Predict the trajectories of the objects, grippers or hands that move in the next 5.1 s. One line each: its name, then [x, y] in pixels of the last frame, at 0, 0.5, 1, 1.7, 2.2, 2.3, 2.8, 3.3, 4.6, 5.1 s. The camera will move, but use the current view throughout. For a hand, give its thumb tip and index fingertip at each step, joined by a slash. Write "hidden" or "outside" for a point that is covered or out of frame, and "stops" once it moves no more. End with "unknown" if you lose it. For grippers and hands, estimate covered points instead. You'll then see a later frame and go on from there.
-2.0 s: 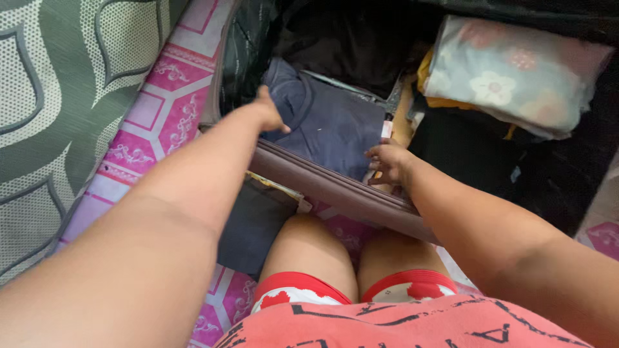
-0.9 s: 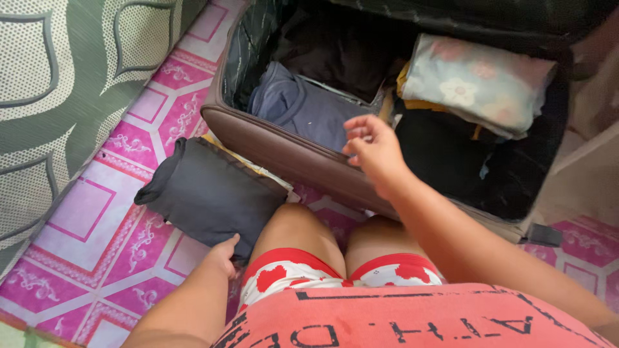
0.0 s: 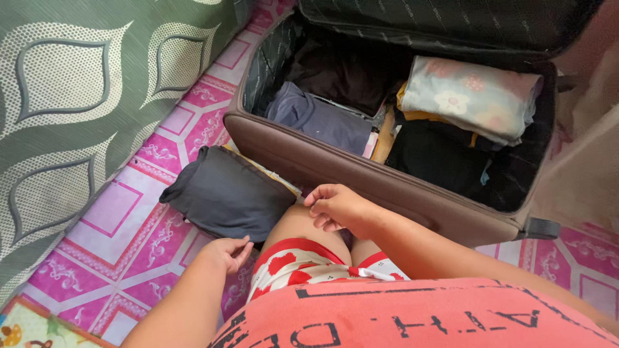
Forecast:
dark gray folded shirt: [227, 195] [225, 192] [214, 186] [249, 163] [245, 132] [257, 136] [333, 79] [322, 104] [317, 106] [317, 106]
left hand: [246, 236]/[245, 239] [234, 219]/[233, 225] [223, 199]/[222, 196] [276, 213]/[270, 198] [212, 164]/[232, 148] [187, 149]/[207, 131] [259, 88]/[270, 77] [274, 103]/[269, 81] [217, 107]/[211, 98] [238, 230]/[236, 255]
right hand: [313, 209]/[309, 206] [310, 215]/[305, 212] [287, 223]/[286, 225] [275, 173]/[264, 148] [301, 131]/[283, 105] [346, 131]/[319, 102] [411, 94]/[403, 94] [372, 144]/[393, 131] [362, 167]/[367, 167] [347, 155]/[348, 157]

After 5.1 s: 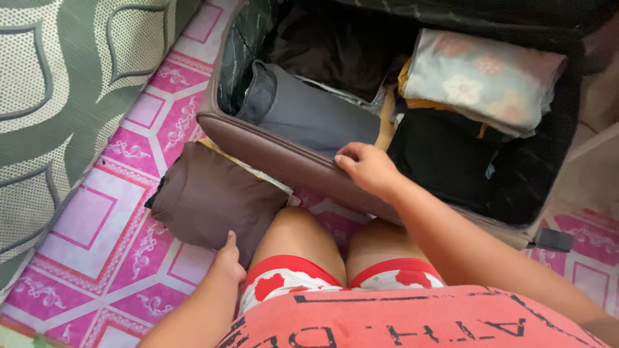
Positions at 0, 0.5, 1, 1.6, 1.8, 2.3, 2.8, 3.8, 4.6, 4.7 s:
mauve folded shirt: [218, 201] [212, 189] [258, 214] [260, 165] [310, 173] [333, 92] [310, 114] stops
left hand: [231, 232]/[232, 255] [221, 198]/[223, 201] [274, 249]/[284, 269] [158, 196]/[228, 173] [202, 160]/[251, 158] [273, 69]/[277, 71] [270, 108]/[256, 79] [301, 156]/[306, 116] [211, 234]/[228, 249] [224, 231]/[228, 250]
right hand: [341, 158]/[342, 158] [330, 173]/[331, 170] [276, 201]/[269, 189] [331, 152]/[304, 137] [402, 158]/[373, 141] [391, 109]/[383, 99] [368, 152]/[380, 123] [354, 164]/[363, 137] [372, 155]/[377, 162] [372, 156]/[376, 163]

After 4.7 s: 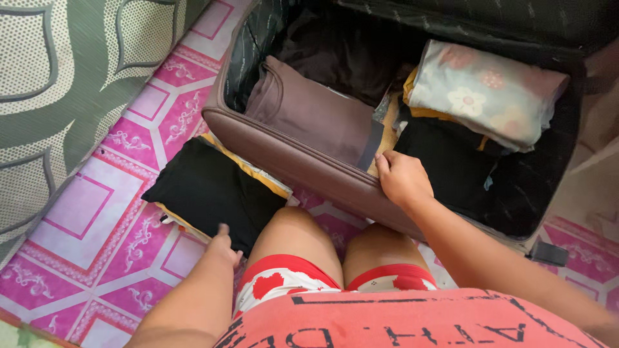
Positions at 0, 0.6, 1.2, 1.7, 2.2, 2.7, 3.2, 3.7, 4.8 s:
black folded shirt: [215, 193] [212, 198] [178, 223] [168, 197] [338, 89] [355, 71] [359, 29] [355, 42] [355, 42]
left hand: [218, 224]/[221, 243] [237, 225]/[242, 229] [231, 187]/[240, 182] [275, 222]/[277, 196] [251, 84]/[275, 77] [290, 72]/[296, 67] [320, 40]/[322, 20] [317, 79]/[320, 50] [222, 227]/[202, 239]
right hand: [377, 154]/[380, 161] [377, 154]/[379, 154] [246, 175]/[251, 191] [255, 141]/[248, 133] [448, 72]/[404, 83] [418, 80]/[399, 86] [392, 55]/[410, 35] [357, 95]/[358, 68] [327, 167]/[328, 140]

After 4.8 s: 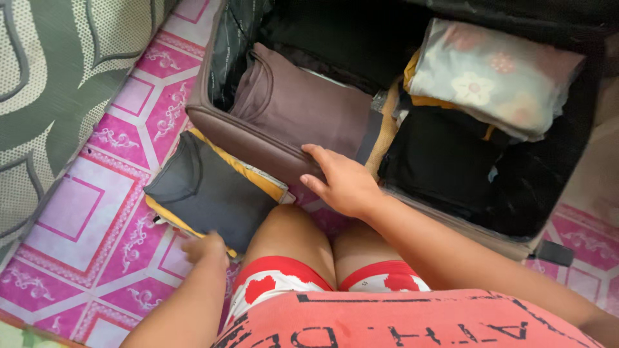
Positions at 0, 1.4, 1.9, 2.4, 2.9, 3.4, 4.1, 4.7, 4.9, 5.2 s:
blue-gray folded shirt: [213, 191] [250, 189] [239, 147] [307, 118] [307, 113] [303, 118] stops
yellow folded shirt: [232, 169] [232, 169] [232, 169] [232, 169] [232, 169] [232, 169] [232, 169] [211, 200] [207, 200] [186, 209]
left hand: [213, 230]/[193, 243] [227, 274]/[268, 288] [90, 205]/[150, 156] [236, 105]/[244, 101] [234, 88]/[225, 53] [281, 139]/[268, 90] [195, 234]/[191, 240] [238, 232]/[240, 235] [229, 219]/[232, 221] [187, 203]/[192, 203]
right hand: [307, 178]/[308, 149] [239, 209]/[226, 191] [317, 166]/[300, 125] [410, 148]/[393, 89] [358, 168]/[355, 129] [336, 171]/[326, 122] [321, 164]/[330, 165] [309, 181]/[327, 185] [308, 185]/[325, 181] [275, 211]/[287, 198]

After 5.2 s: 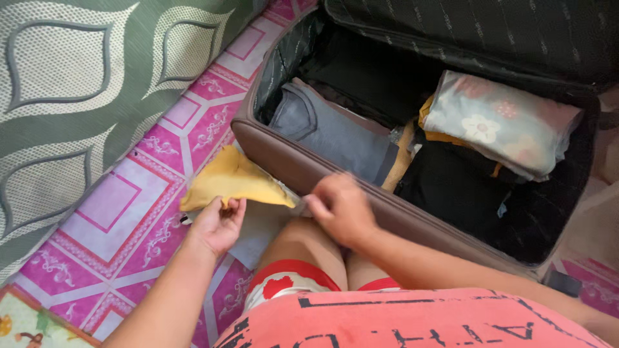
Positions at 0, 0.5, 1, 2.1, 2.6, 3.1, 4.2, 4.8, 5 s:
yellow folded shirt: [235, 184] [279, 200] [289, 153] [343, 120] [341, 126] stops
pale blue folded shirt: [253, 232] [253, 232] [253, 232] [253, 232] [253, 232] [253, 232] [243, 207] [249, 175] [268, 164]
left hand: [222, 195]/[227, 195] [289, 244]/[294, 239] [203, 173]/[249, 154] [303, 137]/[302, 118] [311, 156]/[302, 120] [278, 105]/[278, 94] [260, 247]/[257, 251] [218, 170]/[208, 182] [236, 157]/[231, 166]
right hand: [308, 197]/[317, 190] [287, 197]/[287, 171] [364, 157]/[332, 94] [372, 162]/[389, 132] [358, 188]/[340, 170] [351, 162]/[349, 158] [334, 176]/[344, 172] [319, 183]/[329, 173] [281, 183]/[273, 217]

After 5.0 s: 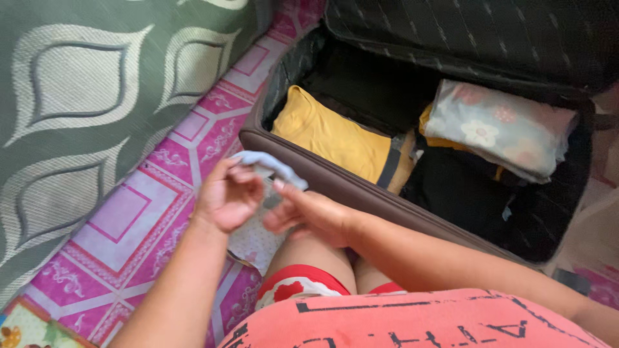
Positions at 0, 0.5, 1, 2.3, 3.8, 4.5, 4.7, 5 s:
pale blue folded shirt: [266, 166] [298, 150] [339, 149] [331, 131] stops
white dotted shirt with black trim: [253, 237] [253, 237] [253, 237] [253, 237] [253, 237] [241, 205] [234, 241] [271, 237]
left hand: [236, 161]/[230, 170] [311, 201]/[315, 201] [242, 143]/[281, 135] [326, 166]/[322, 123] [268, 253]/[267, 264] [239, 195]/[244, 194] [270, 203]/[277, 199] [303, 266]/[303, 234]
right hand: [279, 185]/[272, 219] [296, 145]/[281, 155] [422, 119]/[387, 121] [353, 178]/[345, 141] [351, 190]/[357, 181] [301, 220]/[301, 227] [279, 181]/[269, 207] [296, 205]/[283, 193]

